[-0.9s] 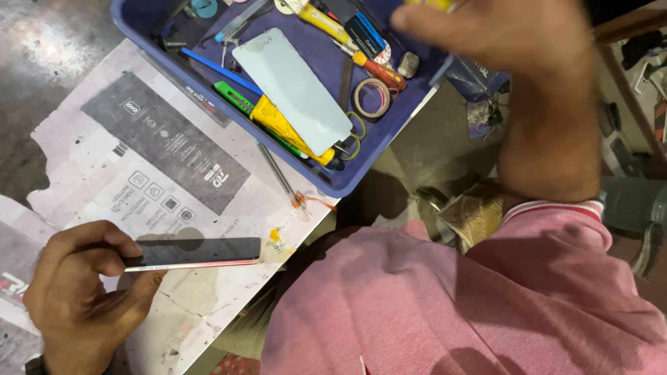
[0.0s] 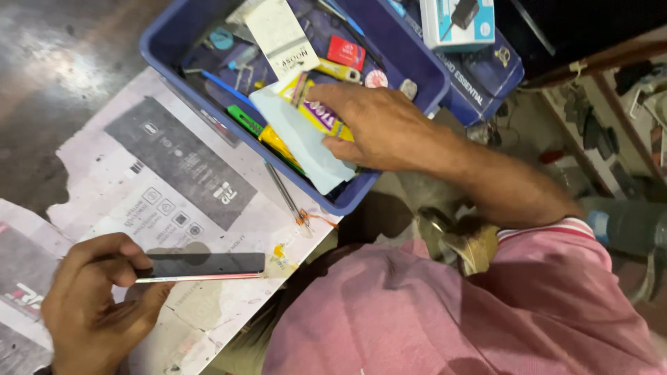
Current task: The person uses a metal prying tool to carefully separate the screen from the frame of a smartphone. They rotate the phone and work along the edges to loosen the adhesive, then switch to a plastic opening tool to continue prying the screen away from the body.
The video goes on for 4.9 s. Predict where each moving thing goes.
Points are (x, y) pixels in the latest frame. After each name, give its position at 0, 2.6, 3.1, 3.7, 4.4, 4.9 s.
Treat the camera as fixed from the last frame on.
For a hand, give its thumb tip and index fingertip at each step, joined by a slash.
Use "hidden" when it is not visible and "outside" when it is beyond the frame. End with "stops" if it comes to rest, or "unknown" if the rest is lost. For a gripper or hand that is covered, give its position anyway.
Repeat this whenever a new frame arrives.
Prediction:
red and blue smartphone: (200, 267) (183, 284) (180, 283) (197, 253) (200, 238) (199, 240)
light blue plastic opening pick: hidden (334, 180) (341, 165) (350, 145) (160, 215) (160, 219)
yellow Bond glue tube: (277, 144) (303, 120) (286, 140) (301, 118) stops
left hand: (172, 272)/(129, 281) (159, 296)/(116, 301) (157, 297)/(115, 308) (187, 248)/(128, 269) (196, 233)/(134, 239) (198, 234)/(130, 250)
right hand: (329, 141)/(317, 85) (328, 124)/(344, 117) (337, 180)/(325, 172) (353, 145)/(345, 136) (152, 225)/(138, 210) (152, 232)/(140, 219)

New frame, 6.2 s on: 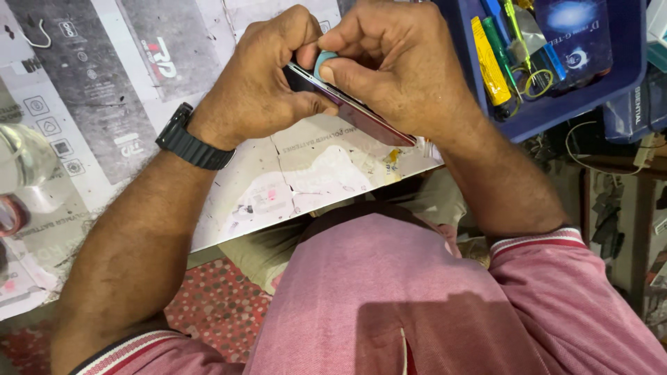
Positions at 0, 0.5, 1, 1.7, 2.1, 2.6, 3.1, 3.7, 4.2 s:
light blue plastic opening pick: (325, 64) (324, 67) (336, 67) (356, 82) (359, 83) (362, 77) (363, 73) (364, 75) (367, 81)
right hand: (321, 62)/(318, 48) (326, 68)/(326, 59) (342, 71)/(345, 63) (362, 84)/(366, 72) (364, 85)/(370, 74) (366, 89)/(366, 65) (371, 79)/(361, 63) (370, 82)/(369, 64) (372, 85)/(372, 73)

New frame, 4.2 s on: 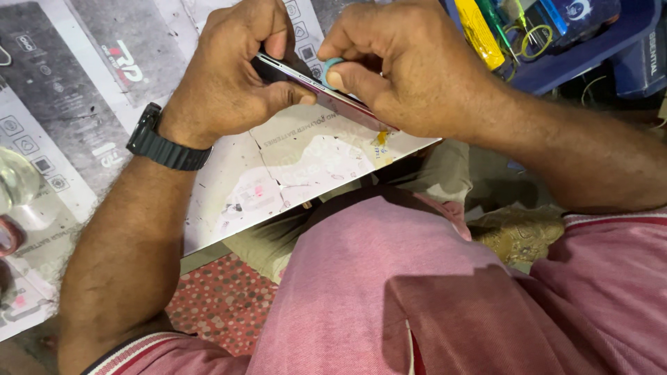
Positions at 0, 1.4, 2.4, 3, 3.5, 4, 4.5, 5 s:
red and blue smartphone: (326, 96) (322, 90) (315, 88) (316, 88) (316, 87) stops
light blue plastic opening pick: (331, 70) (348, 67) (357, 75) (358, 79) (358, 78) (373, 80) (377, 85) (390, 89)
left hand: (315, 101)/(263, 58) (314, 98)/(262, 63) (314, 94)/(257, 52) (317, 96)/(256, 53) (316, 95)/(258, 54) (316, 92)/(257, 47) (317, 94)/(258, 51) (314, 89)/(248, 52)
right hand: (333, 74)/(331, 62) (349, 73)/(346, 64) (356, 85)/(356, 71) (357, 92)/(357, 76) (357, 90)/(356, 77) (368, 90)/(373, 77) (374, 96)/(370, 80) (384, 99)/(380, 81)

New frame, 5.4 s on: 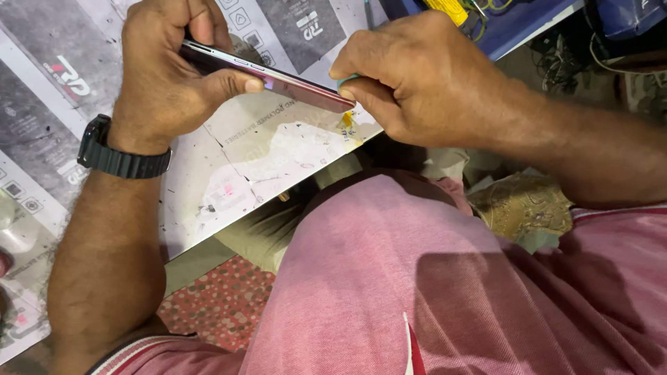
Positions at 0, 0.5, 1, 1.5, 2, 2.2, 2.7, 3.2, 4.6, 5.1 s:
red and blue smartphone: (269, 79) (261, 78) (263, 78) (259, 76) (255, 70) (258, 76) (257, 75) (208, 33) (137, 53) (126, 148)
light blue plastic opening pick: (346, 81) (352, 90) (347, 96) (346, 93) hidden hidden hidden outside stops
left hand: (268, 85)/(195, 59) (261, 84)/(186, 53) (260, 84)/(189, 58) (258, 82)/(182, 57) (254, 79)/(176, 45) (253, 80)/(174, 43) (250, 82)/(170, 50) (149, 23)/(128, 15) outside (61, 252)/(50, 249)
right hand: (346, 93)/(349, 81) (350, 93)/(354, 80) (353, 92)/(353, 79) (350, 94)/(353, 80) (355, 98)/(360, 92) (360, 104)/(366, 98) (467, 17)/(481, 3) (262, 16)/(246, 3) (174, 71)/(135, 23) (162, 150)/(119, 139)

